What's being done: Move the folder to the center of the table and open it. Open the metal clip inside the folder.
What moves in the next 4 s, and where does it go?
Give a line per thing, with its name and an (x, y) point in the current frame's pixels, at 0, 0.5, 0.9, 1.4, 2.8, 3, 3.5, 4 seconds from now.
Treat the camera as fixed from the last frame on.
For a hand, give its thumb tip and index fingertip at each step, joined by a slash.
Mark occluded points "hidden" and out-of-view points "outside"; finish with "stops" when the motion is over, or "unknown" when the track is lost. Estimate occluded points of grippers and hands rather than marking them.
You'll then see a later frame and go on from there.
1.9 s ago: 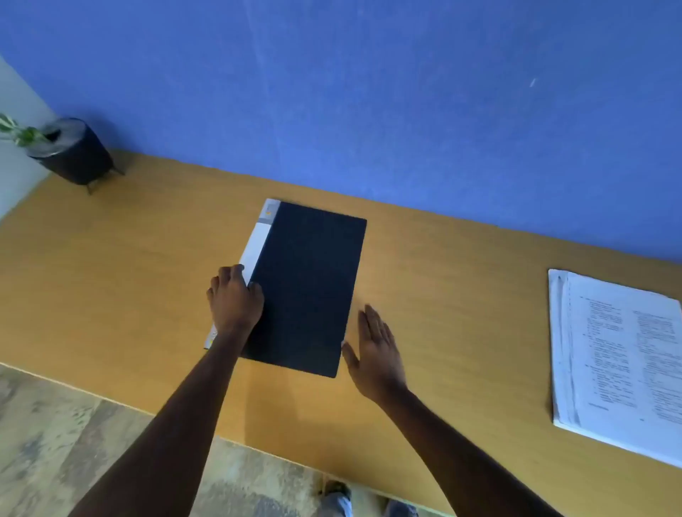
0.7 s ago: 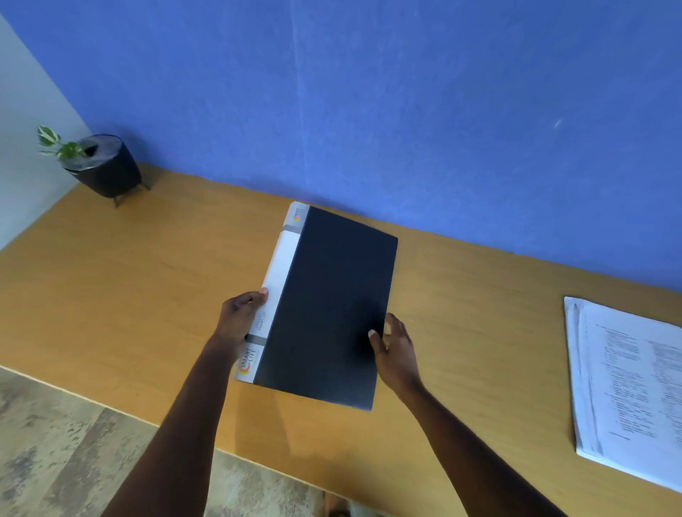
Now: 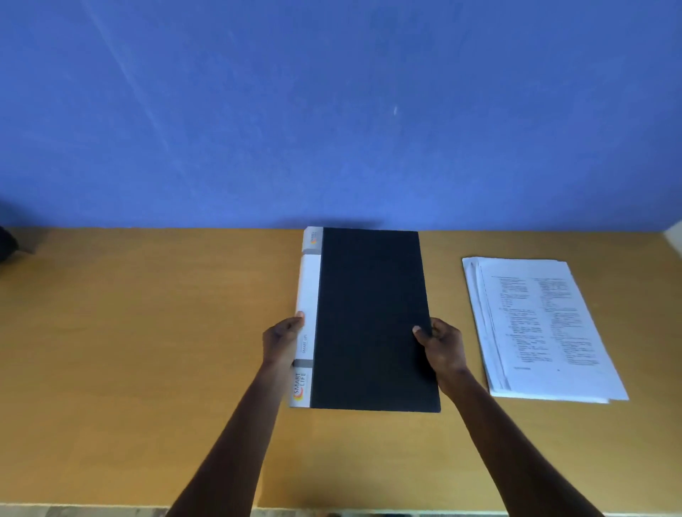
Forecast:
black folder with white spine: (363, 318) (405, 330) (405, 330) (408, 327) (318, 333) (322, 332) (328, 331) (329, 327)
left hand: (309, 316)/(312, 323) (347, 326)/(349, 340) (348, 332)/(343, 335) (343, 334)/(331, 323) (209, 303)/(219, 311) (219, 322)/(219, 319) (218, 338)/(209, 328) (337, 334)/(332, 329)
right hand: (419, 328)/(415, 324) (450, 344)/(449, 338) (451, 341)/(453, 339) (459, 316)/(455, 319) (396, 374)/(410, 350) (394, 382)/(412, 356) (398, 360)/(412, 345) (381, 317)/(391, 296)

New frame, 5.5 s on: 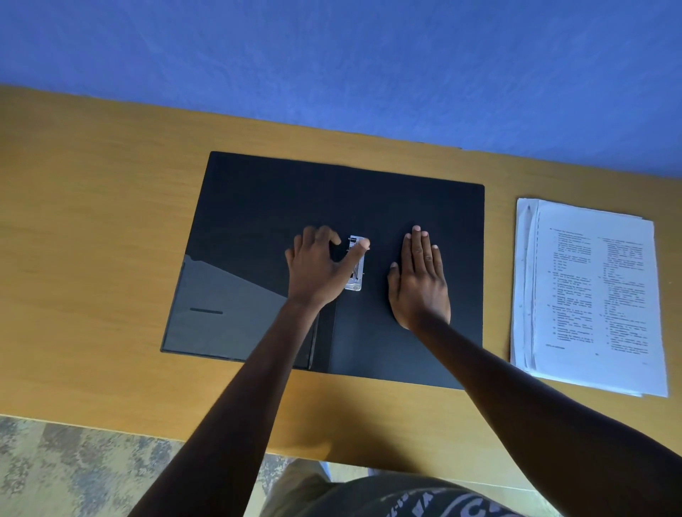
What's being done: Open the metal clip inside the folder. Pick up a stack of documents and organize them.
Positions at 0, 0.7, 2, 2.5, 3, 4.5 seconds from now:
stack of printed documents: (588, 295) (588, 295) (579, 300) (571, 297) (564, 296) (590, 293)
left hand: (363, 245)/(337, 248) (338, 223)/(328, 228) (531, 314)/(529, 290) (537, 298)/(532, 281) (536, 299)/(538, 291) (541, 269)/(527, 270)
right hand: (399, 264)/(415, 239) (397, 264)/(414, 237) (650, 310)/(671, 308) (629, 295)/(649, 306) (611, 299)/(634, 304) (647, 287)/(638, 275)

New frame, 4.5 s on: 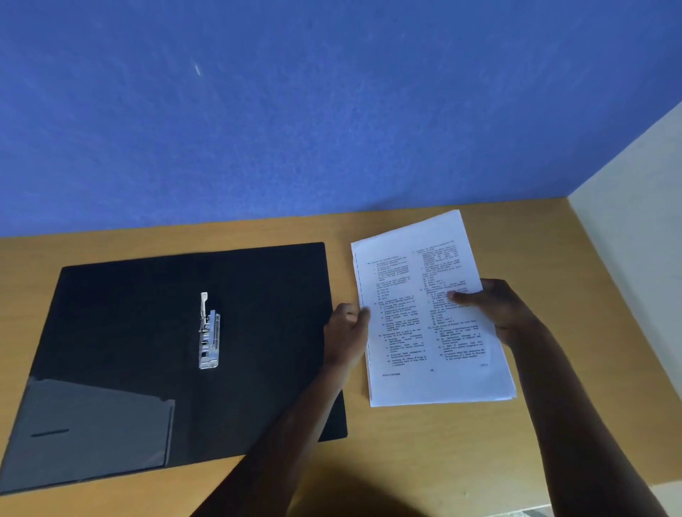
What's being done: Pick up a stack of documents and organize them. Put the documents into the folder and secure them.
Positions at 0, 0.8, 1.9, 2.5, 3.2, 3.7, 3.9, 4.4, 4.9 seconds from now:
stack of printed documents: (426, 313) (427, 244) (435, 247) (437, 248) (433, 244) (361, 282) (318, 327) (295, 347) (284, 341)
left hand: (365, 305)/(363, 308) (373, 252)/(369, 234) (392, 260)/(392, 251) (400, 261)/(400, 245) (398, 262)/(395, 245) (329, 289)/(327, 278) (290, 325)/(288, 320) (242, 368)/(241, 366) (215, 384)/(218, 375)
right hand: (447, 299)/(444, 290) (464, 260)/(456, 243) (467, 260)/(465, 244) (463, 262)/(461, 246) (459, 260)/(457, 245) (396, 281)/(392, 270) (348, 316)/(345, 304) (321, 335)/(321, 326) (311, 330)/(311, 323)

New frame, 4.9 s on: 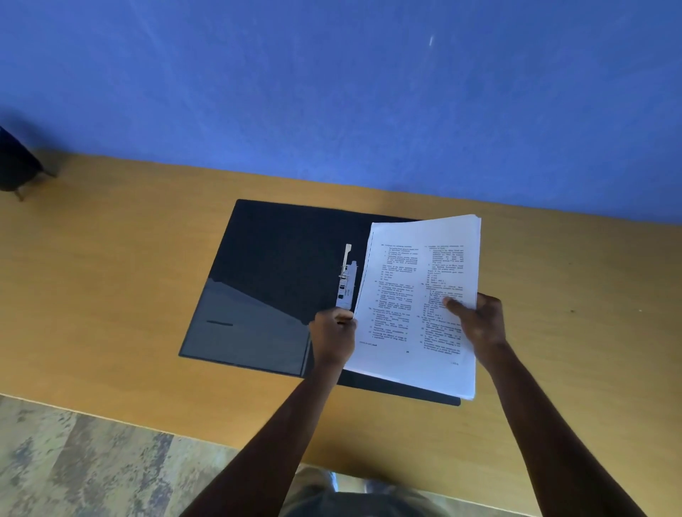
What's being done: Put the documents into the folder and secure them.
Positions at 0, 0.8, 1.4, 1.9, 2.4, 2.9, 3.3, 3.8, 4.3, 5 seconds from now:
stack of printed documents: (417, 303) (402, 302) stops
left hand: (350, 323)/(352, 317) (338, 321)/(343, 319) (340, 320)/(346, 305) (340, 318)/(347, 305) (324, 294)/(335, 297) (344, 237)/(345, 256) (342, 285)/(337, 280) (337, 309)/(318, 301) (280, 303)/(270, 301) (228, 308)/(199, 313)
right hand: (442, 301)/(445, 294) (428, 298)/(429, 291) (444, 284)/(446, 294) (390, 284)/(405, 265) (388, 290)/(405, 268) stops

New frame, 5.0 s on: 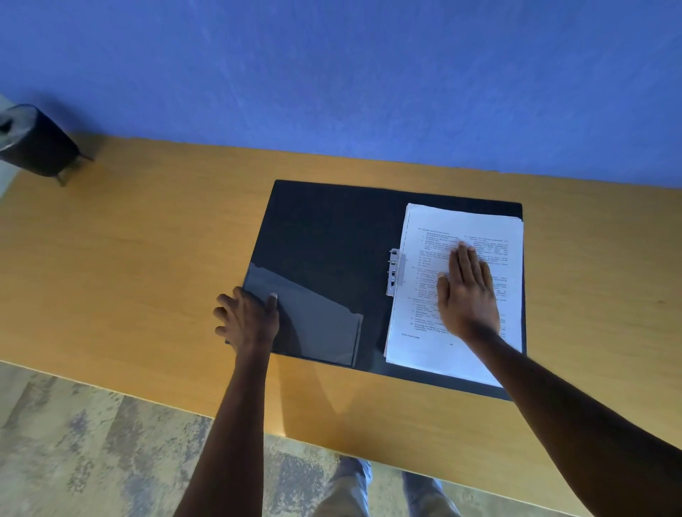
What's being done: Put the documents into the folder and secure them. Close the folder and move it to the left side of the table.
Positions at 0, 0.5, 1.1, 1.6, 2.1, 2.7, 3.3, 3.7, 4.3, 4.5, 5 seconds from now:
black folder with white spine: (382, 280) (381, 282) (385, 293) (464, 293) (461, 294) (460, 293) (468, 283) (442, 280) (309, 248) (273, 245) (263, 240)
left hand: (272, 296)/(243, 301) (245, 273)/(237, 292) (265, 246)/(299, 271) (427, 324)/(431, 321) (408, 294)/(380, 285) (415, 289)/(404, 286) (401, 289)/(400, 278) (370, 281)/(369, 267) (241, 247)/(236, 229) (212, 238)/(211, 224) (209, 237)/(201, 227)
right hand: (446, 278)/(461, 253) (446, 278)/(460, 253) (475, 258)/(474, 248) (529, 282)/(500, 280) (511, 322)/(528, 325) (510, 326)/(532, 327) (554, 285)/(542, 302) (517, 274)/(510, 298) (371, 240)/(364, 243) (332, 238)/(330, 247) (315, 236)/(321, 245)

